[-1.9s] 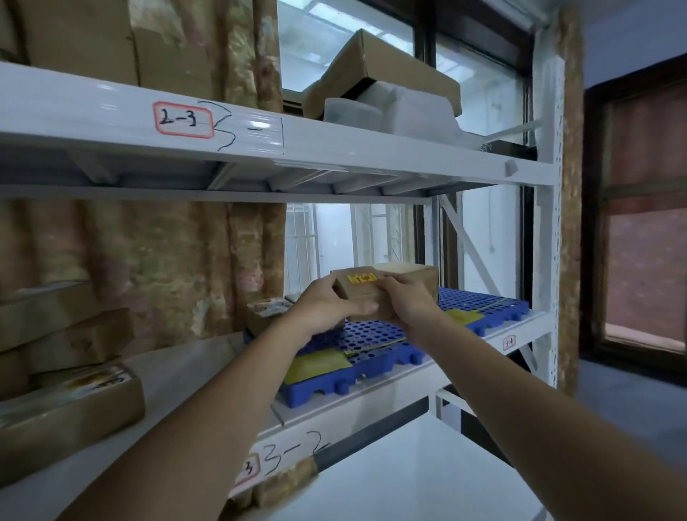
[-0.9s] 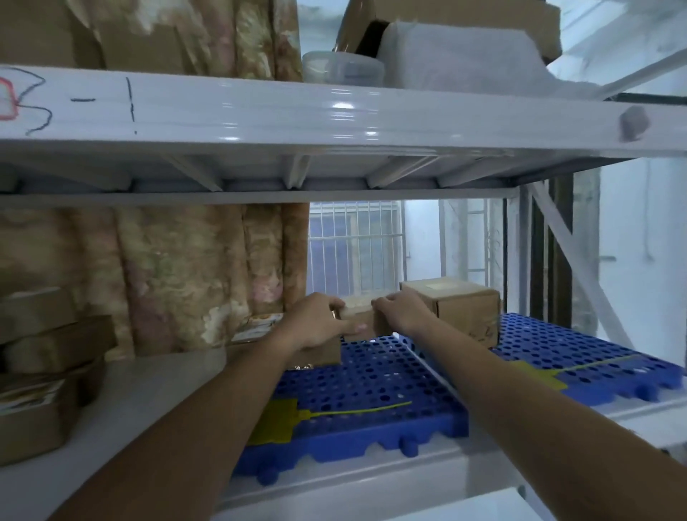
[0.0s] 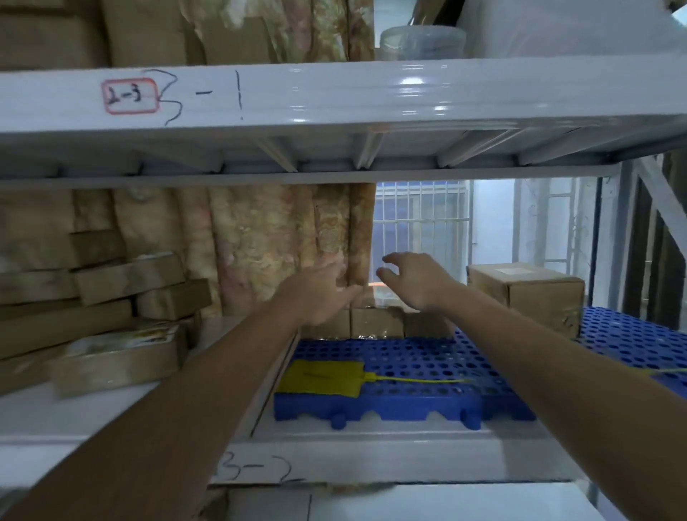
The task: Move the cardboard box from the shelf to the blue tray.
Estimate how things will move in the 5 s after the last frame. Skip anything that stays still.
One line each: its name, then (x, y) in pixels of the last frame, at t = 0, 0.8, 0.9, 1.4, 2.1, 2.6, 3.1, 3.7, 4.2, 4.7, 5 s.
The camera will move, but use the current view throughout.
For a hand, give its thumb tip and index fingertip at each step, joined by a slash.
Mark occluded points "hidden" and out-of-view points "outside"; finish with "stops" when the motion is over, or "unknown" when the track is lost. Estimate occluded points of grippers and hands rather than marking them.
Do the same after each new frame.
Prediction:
small taped cardboard box: (77, 249) (77, 249) (77, 249) (77, 249) (86, 250) (71, 226) (137, 289) (288, 318) (338, 271) (335, 279) (337, 285)
left hand: (364, 283)/(344, 267) outside outside outside (7, 227)/(41, 237) outside/(24, 210) (53, 237)/(74, 249) (229, 307)/(259, 284) (299, 258)/(306, 256) (302, 238)/(321, 256) (314, 241)/(324, 258)
right hand: (380, 267)/(386, 263) outside outside outside (13, 242)/(94, 235) (32, 196)/(84, 206) (80, 277)/(111, 279) (264, 316)/(252, 319) (329, 252)/(330, 270) (328, 247)/(332, 267) (334, 255)/(338, 271)

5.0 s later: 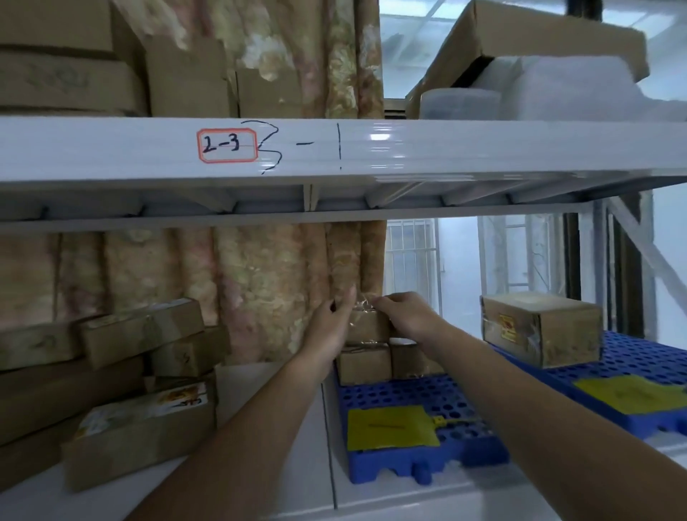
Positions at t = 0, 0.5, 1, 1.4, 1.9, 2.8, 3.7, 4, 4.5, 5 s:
small cardboard box with white label and handwritten numbers: (38, 346) (38, 346) (38, 346) (38, 346) (38, 346) (38, 346) outside outside (65, 368) (361, 434)
left hand: (357, 281)/(357, 297) (354, 284)/(348, 297) (286, 344)/(274, 321) (78, 438)/(79, 412) outside outside outside outside (74, 325)/(115, 310) (367, 395)/(377, 367)
right hand: (370, 294)/(371, 310) (368, 294)/(375, 306) (314, 306)/(319, 281) (97, 413)/(139, 371) outside outside/(37, 286) outside/(35, 263) outside (84, 343)/(83, 340) (404, 424)/(380, 414)

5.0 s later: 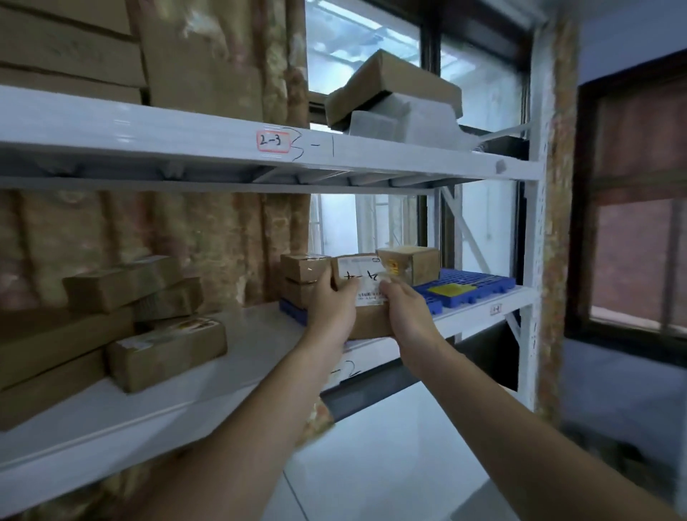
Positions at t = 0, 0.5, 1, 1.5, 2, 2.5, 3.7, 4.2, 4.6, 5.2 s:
small cardboard box with white label and handwritten numbers: (362, 293) (391, 253) (367, 244) (349, 252) (345, 263) stops
left hand: (360, 278)/(359, 269) (384, 241)/(384, 245) (383, 244)/(352, 228) (353, 256)/(330, 241) (348, 262)/(328, 248) (334, 253)/(301, 248) (4, 434)/outside outside (57, 235)/(56, 257) (87, 249)/(90, 275)
right hand: (382, 284)/(368, 284) (407, 243)/(400, 242) (373, 237)/(368, 246) (353, 238)/(347, 250) (349, 245)/(346, 264) (345, 226)/(339, 226) (26, 420)/(35, 389) (29, 316)/(25, 279) (132, 250)/(155, 242) (121, 254)/(139, 261)

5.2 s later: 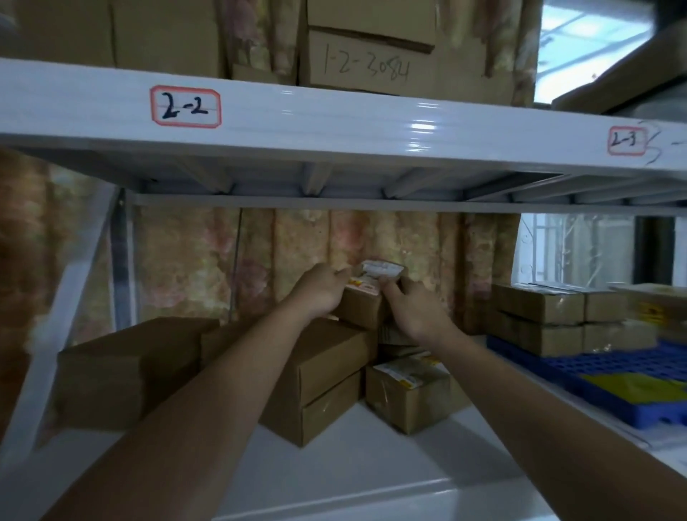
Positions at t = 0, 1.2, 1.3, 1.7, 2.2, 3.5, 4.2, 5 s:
small cardboard box with white and orange label: (369, 294) outside outside outside (685, 271) (639, 305) stops
left hand: (347, 265)/(342, 290) (681, 311)/(641, 291) outside/(665, 294) outside outside (651, 299)/(612, 284) (616, 319)/(552, 299) outside/(281, 479)
right hand: (383, 273)/(384, 281) outside outside outside outside/(683, 262) (650, 272)/(627, 297) (619, 303)/(581, 286) outside/(345, 441)

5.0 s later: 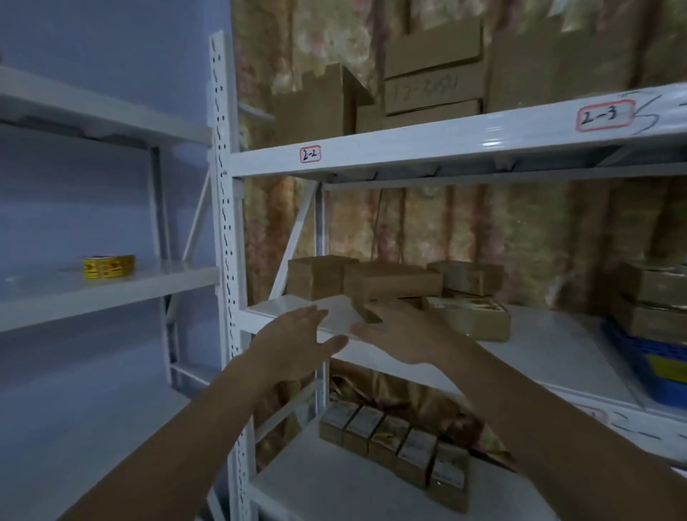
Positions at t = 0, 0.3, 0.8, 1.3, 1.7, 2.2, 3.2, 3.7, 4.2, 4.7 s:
large plain cardboard box: (392, 287) (392, 287) (392, 287) (381, 292) (378, 292) (352, 260) outside outside hidden outside
left hand: (348, 336)/(329, 306) (333, 314)/(325, 298) (347, 251)/(353, 266) (364, 264)/(368, 277) (361, 263)/(367, 273) (341, 249)/(343, 253) outside outside unknown
right hand: (347, 323)/(361, 304) (332, 302)/(339, 295) (372, 259)/(399, 245) (369, 268)/(406, 275) (350, 267)/(408, 274) (339, 242)/(383, 231) outside unknown

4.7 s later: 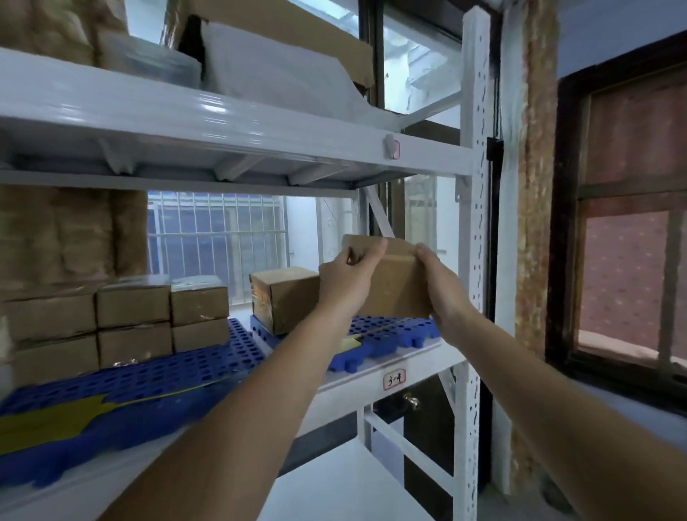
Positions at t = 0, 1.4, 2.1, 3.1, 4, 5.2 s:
large plain cardboard box: (389, 277) (354, 287) (374, 286) hidden hidden hidden
left hand: (385, 235)/(358, 243) (345, 279)/(323, 266) (276, 286)/(237, 256) unknown
right hand: (420, 243)/(406, 254) (361, 258)/(354, 270) (307, 258)/(297, 230) unknown

